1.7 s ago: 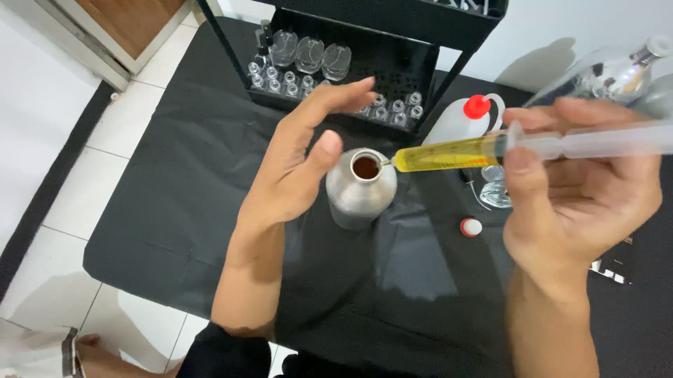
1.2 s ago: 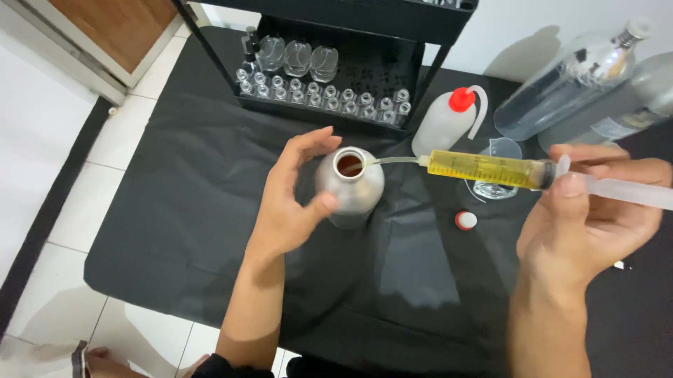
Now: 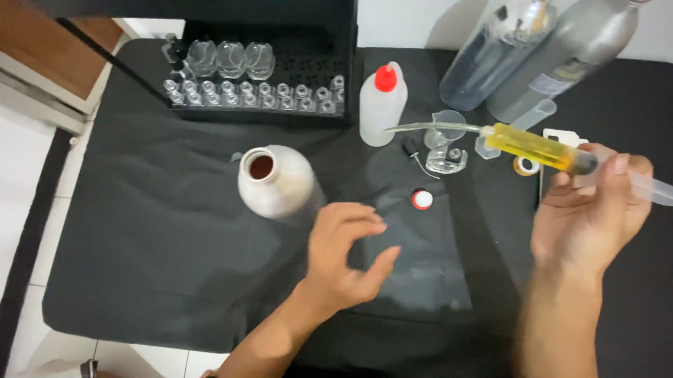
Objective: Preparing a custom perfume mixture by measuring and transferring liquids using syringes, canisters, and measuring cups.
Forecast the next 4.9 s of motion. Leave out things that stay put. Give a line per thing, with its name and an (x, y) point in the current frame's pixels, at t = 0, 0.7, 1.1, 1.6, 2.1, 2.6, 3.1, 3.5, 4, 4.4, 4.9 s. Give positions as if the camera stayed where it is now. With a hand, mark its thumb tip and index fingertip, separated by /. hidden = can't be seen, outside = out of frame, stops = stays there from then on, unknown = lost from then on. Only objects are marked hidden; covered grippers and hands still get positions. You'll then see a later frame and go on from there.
plastic syringe with tube: (578, 162) (665, 186) outside (652, 150) (610, 153) (534, 137) (517, 126) (515, 126) (522, 150) (505, 142) (491, 137)
plastic graduated cylinder: (520, 124) (520, 124) (540, 122) (434, 170) (403, 182) (413, 188) (409, 190) (406, 195) (411, 202) (403, 211) (403, 207)
left hand: (394, 245)/(377, 229) (507, 139)/(490, 103) (564, 123)/(552, 113) (471, 171)/(439, 163) (436, 185)/(412, 173) (449, 196)/(436, 168) (444, 198)/(435, 169) (441, 201)/(433, 175) (449, 212)/(445, 192) (435, 208)/(424, 193) (435, 202)/(428, 189)
right hand: (620, 159)/(610, 172) outside outside outside (659, 169)/(649, 163) (561, 130)/(549, 102) (532, 114)/(532, 75) (496, 141)/(511, 95) (520, 146)/(540, 120) (490, 139)/(637, 78) (483, 135)/(593, 74)

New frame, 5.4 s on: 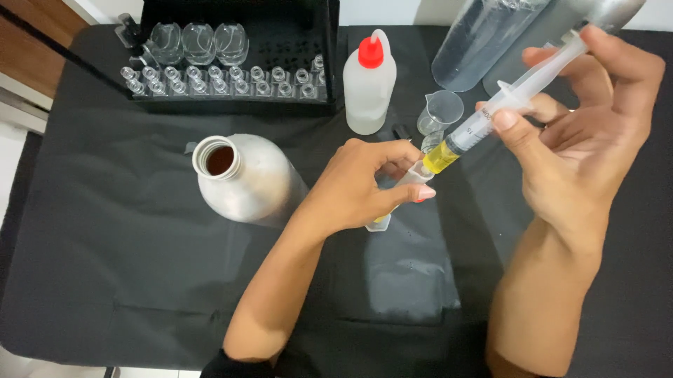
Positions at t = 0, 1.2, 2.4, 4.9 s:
plastic syringe with tube: (494, 113) (548, 108) (590, 105) (650, 71)
plastic graduated cylinder: (400, 195) (401, 184) (400, 180) (398, 176)
left hand: (432, 192)/(423, 181) (426, 183)/(420, 172) (424, 179)/(420, 170) (422, 174)/(415, 170)
right hand: (496, 105)/(584, 42) (608, 93)/(637, 57) (662, 107)/(650, 83) outside

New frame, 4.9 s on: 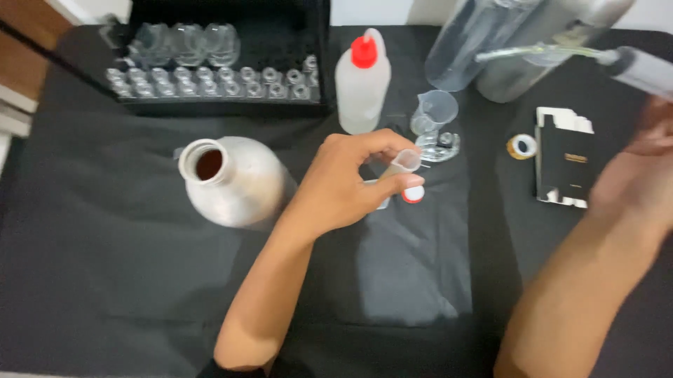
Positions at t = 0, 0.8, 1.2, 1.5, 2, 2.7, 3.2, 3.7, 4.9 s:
plastic syringe with tube: (641, 69) (524, 152) (486, 157) (474, 163) (466, 169) stops
aluminium bottle: (237, 183) (237, 183) (237, 183) (237, 183) (237, 183) (237, 183) (237, 183) (241, 186) (254, 136)
left hand: (420, 176)/(413, 172) (411, 167)/(407, 156) (404, 165)/(412, 148) (405, 167)/(413, 148) (414, 173)/(417, 145) (444, 196)/(435, 131) (280, 261)/(188, 248) (291, 206)/(201, 177) (295, 165)/(221, 108)
right hand: outside (546, 162)/(557, 175) (480, 170)/(497, 184) (476, 177)/(490, 190) (419, 193)/(437, 184) (408, 204)/(418, 183) (403, 207)/(411, 192) (399, 201)/(407, 188) (398, 200)/(409, 189)

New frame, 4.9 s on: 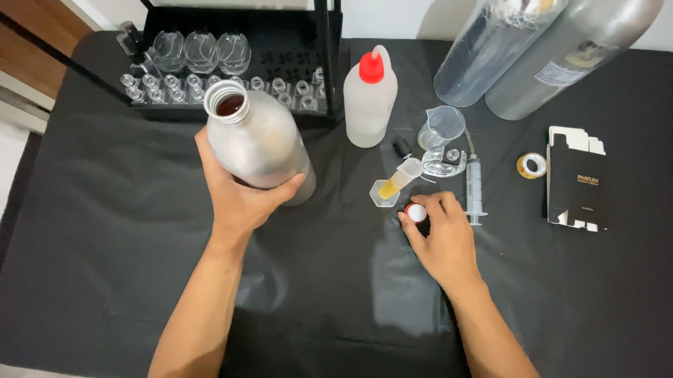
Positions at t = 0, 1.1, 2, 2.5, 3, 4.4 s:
aluminium bottle: (260, 144) (273, 141) (276, 143) (275, 142) (276, 144) (267, 144)
red and white bottle cap: (415, 213) (209, 92) (218, 99) (208, 99) (217, 102) (257, 95)
left hand: (299, 174)/(229, 116) (301, 189)/(240, 132) stops
right hand: (403, 213)/(414, 202) (207, 112)/(216, 88) (200, 121)/(206, 92) (192, 112)/(196, 56) (199, 117)/(211, 88) (201, 136)/(216, 83)

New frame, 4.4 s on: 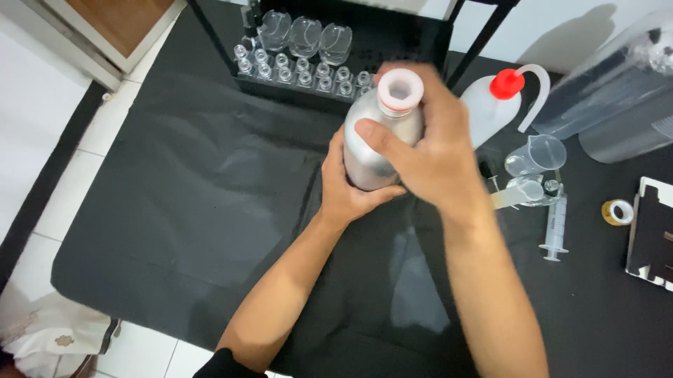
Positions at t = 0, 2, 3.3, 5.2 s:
aluminium bottle: (379, 139) (614, 23) (578, 44) (578, 44)
red and white bottle cap: (401, 90) hidden hidden outside
left hand: (401, 192)/(354, 123) (392, 166)/(365, 179) (394, 172)/(370, 184) outside
right hand: (364, 120)/(384, 72) outside unknown

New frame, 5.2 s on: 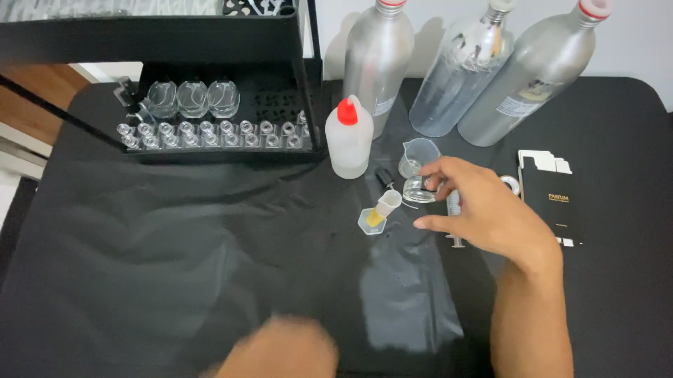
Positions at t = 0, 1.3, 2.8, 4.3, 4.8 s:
plastic graduated cylinder: (380, 212) (380, 212) (379, 207) (400, 185) (416, 167)
small clear measuring beaker: (419, 156) (412, 154) (328, 189) (351, 200) (351, 195)
left hand: (398, 264)/(377, 295) (397, 230)/(380, 198) (344, 217)/(317, 165) (364, 214)/(344, 187) (359, 212)/(341, 171)
right hand: (417, 223)/(420, 176) (401, 165)/(414, 130) (371, 230)/(376, 207) (392, 200)/(387, 183) (406, 182)/(405, 154)

